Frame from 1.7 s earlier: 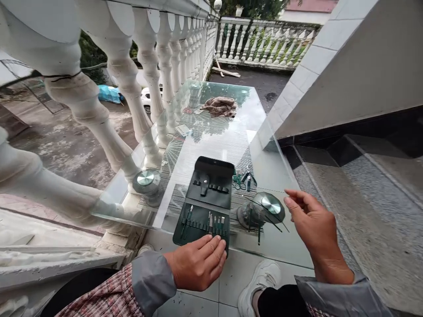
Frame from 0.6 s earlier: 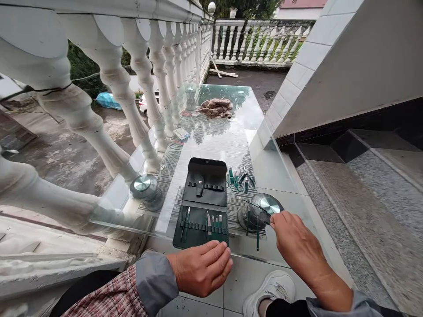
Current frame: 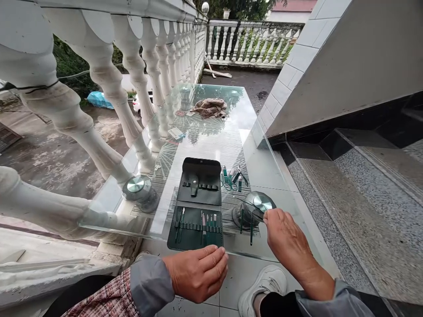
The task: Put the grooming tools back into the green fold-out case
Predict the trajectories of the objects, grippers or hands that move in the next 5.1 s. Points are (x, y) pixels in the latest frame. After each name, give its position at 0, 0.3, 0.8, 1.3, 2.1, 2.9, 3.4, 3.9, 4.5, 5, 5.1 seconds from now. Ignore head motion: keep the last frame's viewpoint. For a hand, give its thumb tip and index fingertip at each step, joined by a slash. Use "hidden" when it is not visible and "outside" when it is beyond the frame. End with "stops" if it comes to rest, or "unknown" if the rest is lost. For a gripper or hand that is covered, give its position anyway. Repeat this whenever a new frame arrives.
slim green manicure tool: (258, 217) (268, 213) (247, 197) (223, 215) (218, 222) (218, 223) (217, 227) stops
left hand: (220, 287)/(228, 270) (221, 286)/(228, 270) (220, 287)/(228, 271) (218, 284)/(224, 268) (219, 282)/(224, 265) (219, 281)/(224, 265) (217, 282)/(224, 266) (218, 285)/(225, 268) (220, 309)/(223, 295) (222, 306)/(228, 291) (222, 307)/(228, 292)
right hand: (271, 221)/(267, 226) (275, 209)/(274, 209) (250, 205)/(249, 193) (223, 208)/(221, 210) (216, 215)/(219, 214) (221, 211)/(218, 209) (220, 214)/(218, 216) (220, 216)/(219, 219) (268, 210)/(268, 209) (273, 215)/(272, 216) (274, 214)/(273, 215)

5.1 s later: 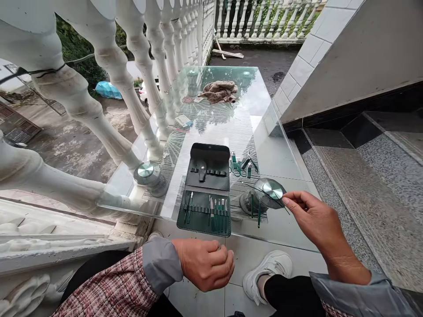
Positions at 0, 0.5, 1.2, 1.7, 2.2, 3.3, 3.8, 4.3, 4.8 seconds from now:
green-handled manicure tool: (259, 217) (259, 217) (259, 217) (259, 230) (240, 236) (245, 239) (242, 227) (221, 216) (206, 207)
left hand: (228, 279)/(234, 267) (230, 273)/(238, 261) (237, 270)/(241, 256) (236, 272)/(237, 256) (239, 269)/(247, 255) (245, 250)/(239, 247) (231, 245)/(235, 237) (216, 255)/(219, 245) (208, 253)/(208, 243)
right hand: (285, 199)/(283, 200) (297, 203)/(295, 206) (268, 209)/(262, 207) (259, 246)/(255, 222) (258, 245)/(242, 239) (254, 241)/(242, 240) (254, 226)/(249, 219) (228, 204)/(226, 196) (205, 186)/(209, 180)

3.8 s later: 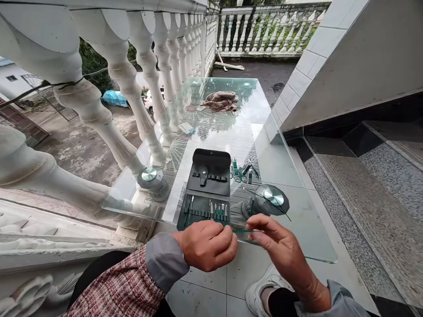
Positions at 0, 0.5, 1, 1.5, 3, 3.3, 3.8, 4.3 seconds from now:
green-handled manicure tool: (243, 231) (223, 219) (208, 210) stops
green tool with flat steel tip: (251, 206) (251, 206) (251, 206) (251, 206) (251, 206) (251, 206) (250, 222) (246, 250)
left hand: (232, 248)/(236, 239) (218, 258)/(220, 248) (209, 256)/(209, 247) (209, 255)/(209, 247) (209, 254)/(211, 243) (212, 254)/(214, 243) (217, 261)/(218, 247) (222, 264)/(225, 251)
right hand: (255, 230)/(250, 223) (230, 207)/(227, 200) (207, 190)/(211, 185) (205, 191)/(206, 187) (257, 188)/(257, 189) (253, 204)/(253, 202) (247, 236)/(246, 213) (252, 250)/(237, 242)

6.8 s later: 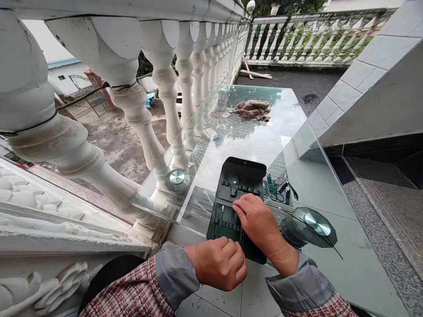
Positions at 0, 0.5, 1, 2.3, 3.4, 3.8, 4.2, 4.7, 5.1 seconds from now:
green tool with flat steel tip: (235, 220) (236, 225) (235, 227) stops
thin dark metal pick: (289, 212) (289, 212) (289, 212) (289, 212) (289, 212) (289, 212) (287, 208) (286, 203) (281, 213)
left hand: (244, 270)/(242, 257) (244, 268)/(243, 257) (244, 267)/(241, 258) outside unknown
right hand: (236, 204)/(234, 208) (234, 210)/(233, 212) (236, 216)/(236, 219) outside unknown

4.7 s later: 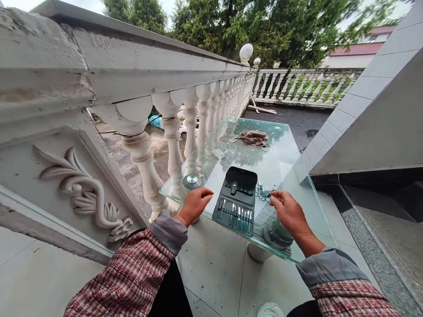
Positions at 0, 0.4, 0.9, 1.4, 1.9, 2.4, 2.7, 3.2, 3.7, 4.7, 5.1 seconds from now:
thin dark metal pick: (270, 197) (265, 202) (255, 202) (254, 208) (241, 204) (236, 204) stops
left hand: (214, 197)/(217, 196) (216, 209)/(220, 200) (213, 213)/(220, 206) (215, 217)/(220, 215) (215, 218)/(216, 222) (215, 221)/(215, 226) stops
right hand: (272, 197)/(270, 195) (265, 198)/(267, 190) (255, 199)/(253, 190) (254, 204)/(253, 195) (242, 198)/(244, 192) (238, 199)/(238, 192) (237, 199)/(237, 193) (237, 198)/(237, 195) (236, 197)/(236, 195) (237, 199)/(237, 196) (237, 197)/(237, 200)

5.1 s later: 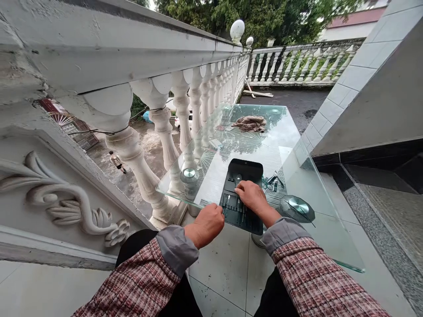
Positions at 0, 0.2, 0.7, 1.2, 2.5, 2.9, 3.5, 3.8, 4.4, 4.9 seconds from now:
thin dark metal pick: (235, 198) (234, 201) (234, 204) (233, 207) (237, 206) (237, 206) hidden hidden hidden hidden
thin steel-tipped pick: (297, 208) (297, 208) (297, 208) (297, 208) (289, 204) (262, 192) (240, 199) (239, 200) (235, 197) (232, 199)
right hand: (236, 189)/(237, 192) (236, 192)/(236, 195) (234, 195)/(236, 198) (233, 199)/(236, 200) (287, 203)/(287, 207) (260, 190)/(259, 186) (239, 195)/(238, 187) (238, 193)/(239, 188) (236, 191)/(236, 184) (235, 194)/(233, 186)

